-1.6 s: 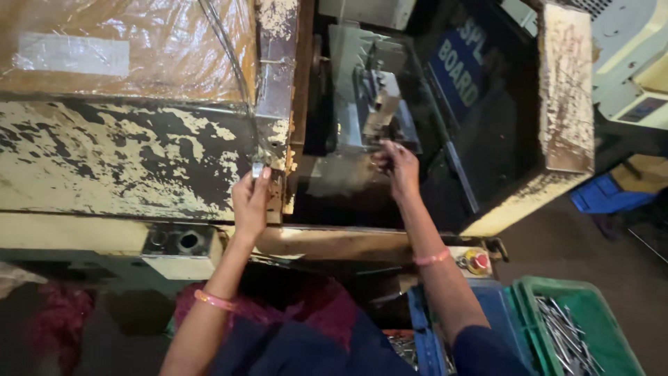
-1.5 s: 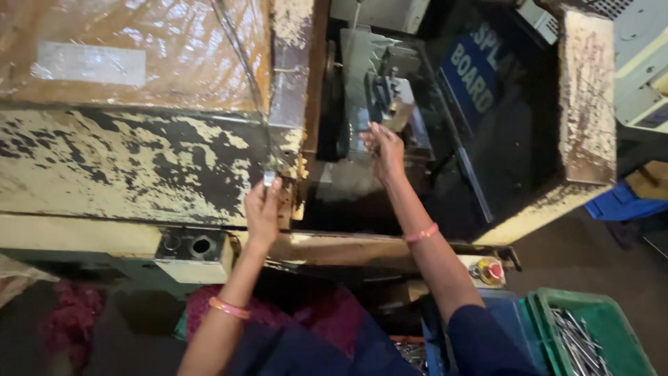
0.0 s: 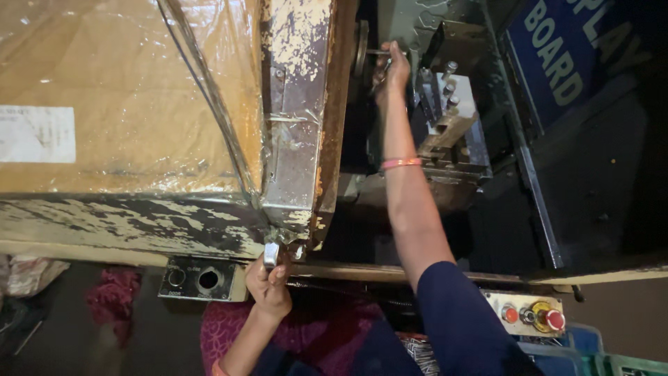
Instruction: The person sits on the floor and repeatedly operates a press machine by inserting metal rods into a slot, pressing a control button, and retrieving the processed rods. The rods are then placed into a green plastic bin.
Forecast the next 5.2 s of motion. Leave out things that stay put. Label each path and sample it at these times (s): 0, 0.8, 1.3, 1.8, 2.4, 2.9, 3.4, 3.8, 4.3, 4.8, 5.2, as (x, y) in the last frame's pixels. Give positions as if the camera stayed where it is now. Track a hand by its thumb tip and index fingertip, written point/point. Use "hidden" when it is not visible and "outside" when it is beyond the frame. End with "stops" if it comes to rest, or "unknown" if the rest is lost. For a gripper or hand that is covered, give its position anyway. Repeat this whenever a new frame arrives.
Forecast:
sliding machine door with peeling paint: (115, 151) (115, 151) (115, 151) (115, 151) (115, 151) (91, 138) (226, 134) (342, 154) (397, 178) (397, 240) (397, 240)
metal rod: (384, 69) hidden hidden hidden (372, 53) (372, 53) hidden hidden hidden hidden hidden
metal rod: (380, 52) hidden hidden hidden (378, 109) (411, 163) (514, 230) (599, 284) (623, 314) outside hidden
black rotary switch knob: (176, 278) (171, 279) (176, 289) (178, 281) (180, 288) (182, 297) stops
left hand: (281, 264)/(286, 265) (166, 267)/(164, 269) (190, 279)/(189, 286) (188, 280)/(182, 285) (236, 258)/(222, 248) (297, 240)/(260, 220) (408, 262)/(383, 225) (509, 291)/(503, 242) (574, 330)/(594, 300) outside (495, 367)/(502, 365)
right hand: (397, 25)/(382, 34) (383, 33)/(393, 9) unknown

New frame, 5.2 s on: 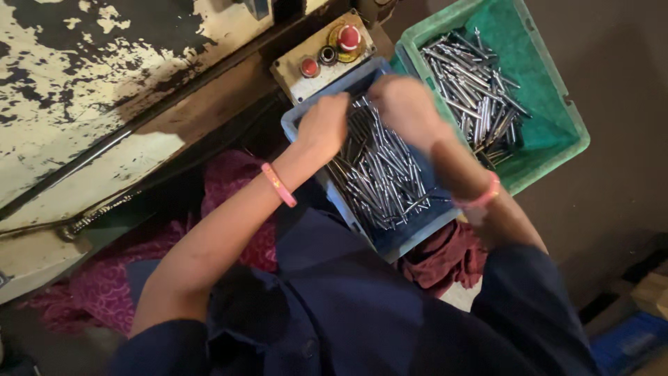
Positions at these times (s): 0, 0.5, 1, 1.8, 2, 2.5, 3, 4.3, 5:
metal rod: hidden hidden (368, 99) (194, 81) outside hidden outside outside outside
left hand: (339, 115)/(345, 108) (341, 130)/(342, 124) (345, 118)/(347, 101) (204, 85)/(205, 76) outside unknown
right hand: (382, 104)/(377, 98) (368, 129)/(353, 109) (364, 103)/(362, 101) (304, 53)/(310, 51) outside unknown

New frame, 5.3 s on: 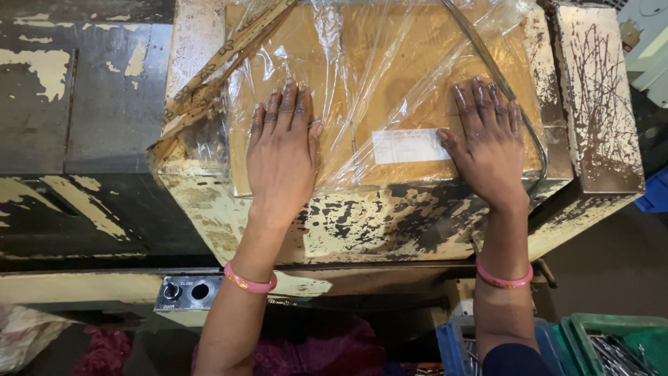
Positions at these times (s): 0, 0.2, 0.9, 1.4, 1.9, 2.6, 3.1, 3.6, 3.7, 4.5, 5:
sliding machine door with peeling paint: (363, 140) (363, 140) (363, 140) (363, 140) (363, 140) (363, 140) (363, 140) (363, 140) (363, 140) (363, 140) (340, 156)
metal rod: (316, 123) (316, 124) (313, 123) (315, 122) (316, 122) (313, 122) (310, 123) hidden hidden hidden (533, 258)
left hand: (315, 125)/(301, 90) (316, 125)/(302, 90) (312, 126)/(302, 91) (314, 126)/(304, 93) (315, 124)/(304, 91) (311, 127)/(303, 94) (309, 129)/(303, 96) (298, 135)/(300, 104) (297, 135)/(299, 105) (402, 188)/(410, 177) (492, 241)/(488, 227)
right hand: (441, 130)/(459, 86) (441, 130)/(460, 85) (440, 130)/(459, 85) (443, 129)/(462, 85) (444, 129)/(463, 84) (440, 130)/(459, 86) (436, 131)/(457, 86) (432, 129)/(454, 84) (433, 128)/(454, 83) (435, 194)/(459, 151) (527, 257)/(524, 253)

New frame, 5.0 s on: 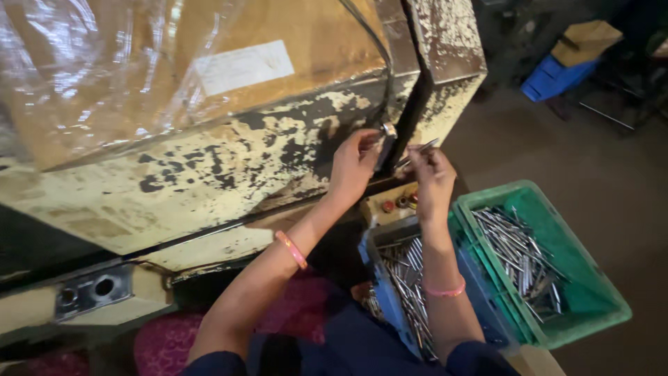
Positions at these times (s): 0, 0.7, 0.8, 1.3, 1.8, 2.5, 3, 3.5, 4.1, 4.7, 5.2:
sliding machine door with peeling paint: (198, 94) (179, 94) (139, 99) outside outside outside stops
metal rod: hidden hidden hidden (180, 31) (180, 31) (197, 44) (191, 31) hidden hidden hidden (207, 72)
metal rod: (417, 154) (465, 164) (454, 165) (321, 154) (213, 60) (213, 38) (205, 50) hidden hidden hidden (181, 28)
black rotary switch knob: (68, 298) (68, 298) (68, 298) (68, 298) (68, 298) (68, 298) (68, 298) (81, 302) (95, 306) (94, 310) (86, 304)
left hand: (381, 147)/(377, 136) (385, 129)/(386, 136) (356, 133)/(357, 144) (151, 201)/(163, 216) (152, 220)/(164, 237) (155, 239)/(169, 251) (155, 245)/(172, 256) (117, 267)/(110, 263) (116, 310)/(108, 301) (101, 306)/(91, 312) (121, 272)/(113, 264)
right hand: (412, 154)/(410, 151) (480, 154)/(463, 156) (464, 156)/(451, 157) (331, 150)/(326, 150) (208, 59)/(213, 53) (236, 20)/(233, 15) (207, 8)/(197, 17) (190, 6)/(188, 13) (193, 13)/(198, 30) (187, 23)/(193, 36) (190, 32)/(190, 48)

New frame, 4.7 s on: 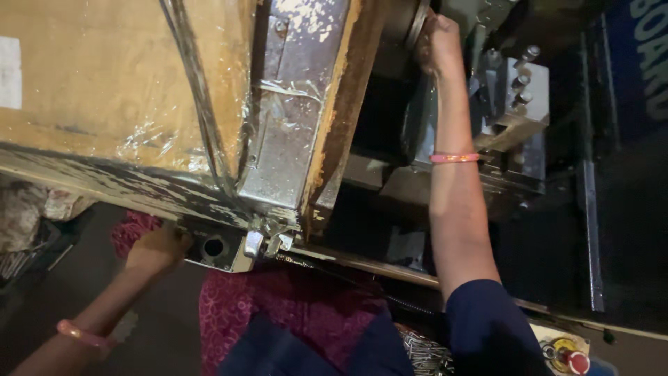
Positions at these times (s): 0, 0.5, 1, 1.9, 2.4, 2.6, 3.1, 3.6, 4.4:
sliding machine door with peeling paint: (125, 110) (125, 110) (31, 100) (358, 163) (483, 183) stops
metal rod: hidden (421, 86) (431, 171) outside outside outside hidden hidden hidden
black rotary switch knob: (182, 238) (178, 243) (173, 250) stops
left hand: (188, 235)/(178, 231) (218, 230)/(215, 217) (291, 234)/(267, 208) (510, 317)/(511, 271) outside/(623, 369) outside outside outside (433, 322)/(441, 313)
right hand: outside/(424, 20) (426, 15)/(411, 34) (429, 134)/(429, 110) (641, 338)/(647, 315) outside outside outside outside (520, 367)/(512, 350)

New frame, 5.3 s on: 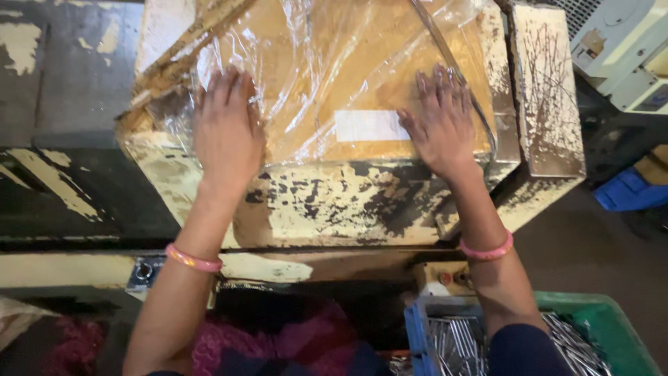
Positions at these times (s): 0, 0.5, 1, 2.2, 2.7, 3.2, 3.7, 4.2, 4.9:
metal rod: (311, 194) (253, 109) (256, 111) (257, 110) stops

